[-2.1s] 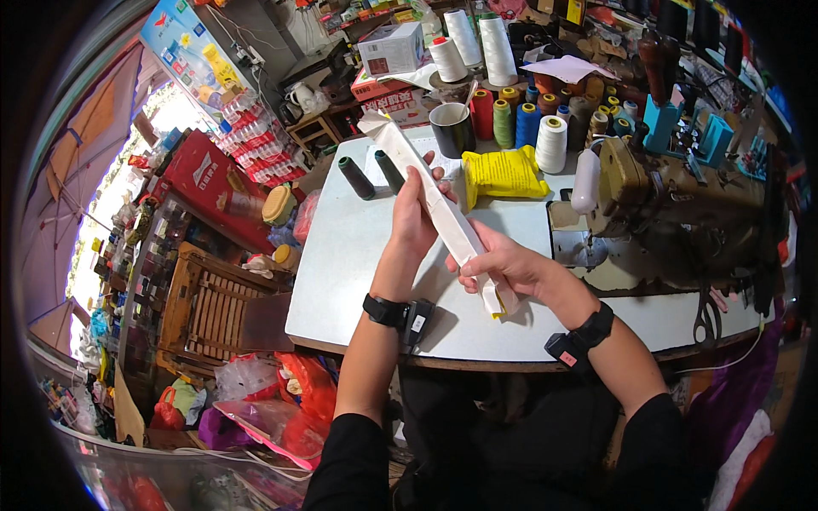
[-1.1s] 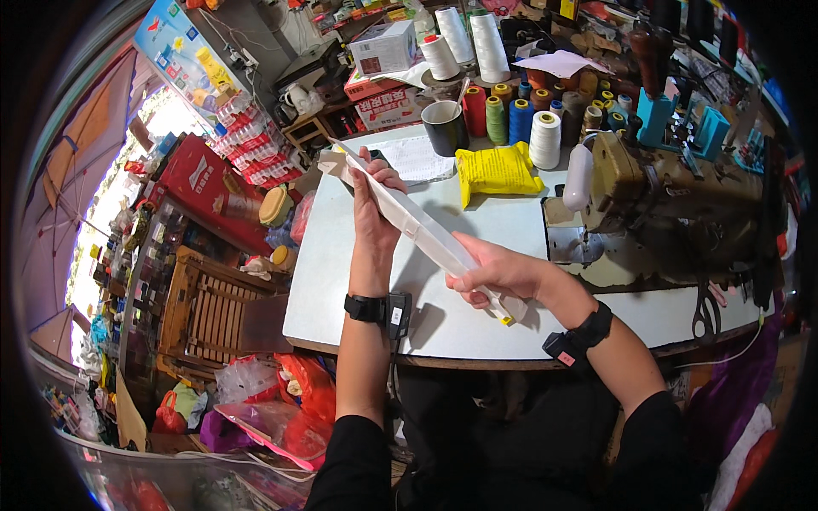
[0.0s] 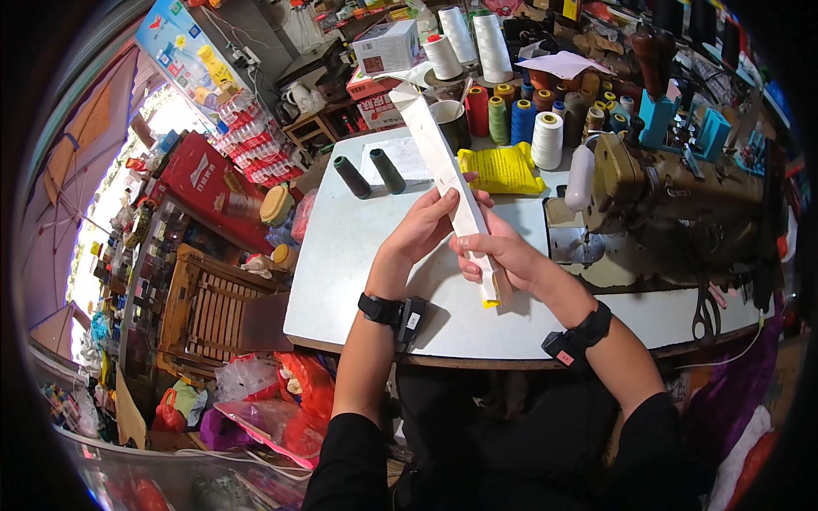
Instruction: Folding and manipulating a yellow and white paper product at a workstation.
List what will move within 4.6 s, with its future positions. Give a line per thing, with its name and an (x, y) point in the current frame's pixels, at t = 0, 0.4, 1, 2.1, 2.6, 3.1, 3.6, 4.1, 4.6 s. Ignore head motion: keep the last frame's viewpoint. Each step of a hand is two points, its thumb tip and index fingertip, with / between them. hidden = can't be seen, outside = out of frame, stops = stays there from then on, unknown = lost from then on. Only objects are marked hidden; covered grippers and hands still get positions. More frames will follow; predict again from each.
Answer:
long white and yellow paper package: (450, 185) (421, 178) (423, 172) (393, 164) (408, 162) (414, 177) (411, 179) (411, 189) (425, 196)
left hand: (455, 184)/(475, 174) (431, 171)/(440, 165) (409, 162)/(405, 154) (370, 147)/(378, 137) (379, 148)/(389, 140) (392, 154)/(400, 147) (390, 160)/(395, 150) (386, 162)/(393, 155) (398, 174)/(401, 165)
right hand: (463, 242)/(455, 216) (463, 241)/(460, 213) (499, 185)/(505, 176) (597, 471)/(595, 468) outside outside (570, 469)/(565, 485) outside outside/(603, 510)

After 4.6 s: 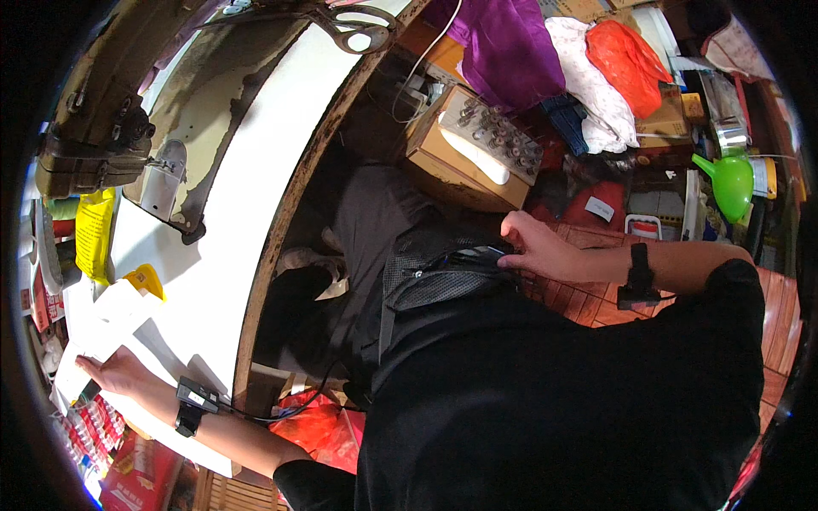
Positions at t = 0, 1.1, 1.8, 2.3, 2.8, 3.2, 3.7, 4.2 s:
right hand: (504, 257)/(509, 236) (473, 256)/(479, 225) (468, 238)/(463, 222) (458, 242)/(450, 231) (456, 241)/(451, 215) (464, 256)/(471, 216) (489, 222)/(477, 221) (501, 228)/(495, 243)

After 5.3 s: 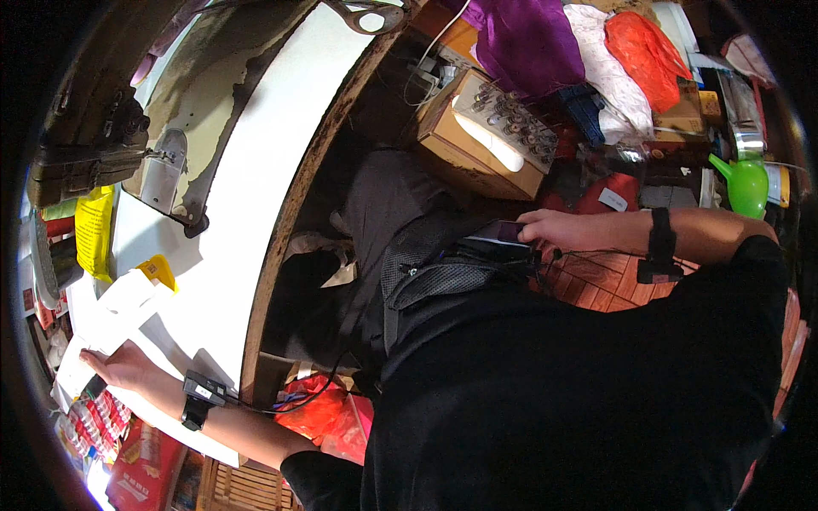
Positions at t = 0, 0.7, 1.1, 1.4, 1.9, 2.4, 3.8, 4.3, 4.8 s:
long white and yellow paper package: (109, 321) (108, 318) (108, 320) (108, 320) (108, 319) (108, 317) (108, 316) (112, 376) (364, 312)
right hand: (521, 234)/(513, 238) (492, 249)/(493, 212) (487, 245)/(489, 211) (500, 253)/(501, 204) (510, 259)/(505, 197) (509, 258)/(503, 194) (504, 255)/(500, 200) (484, 245)/(483, 202) (422, 260)/(399, 257)

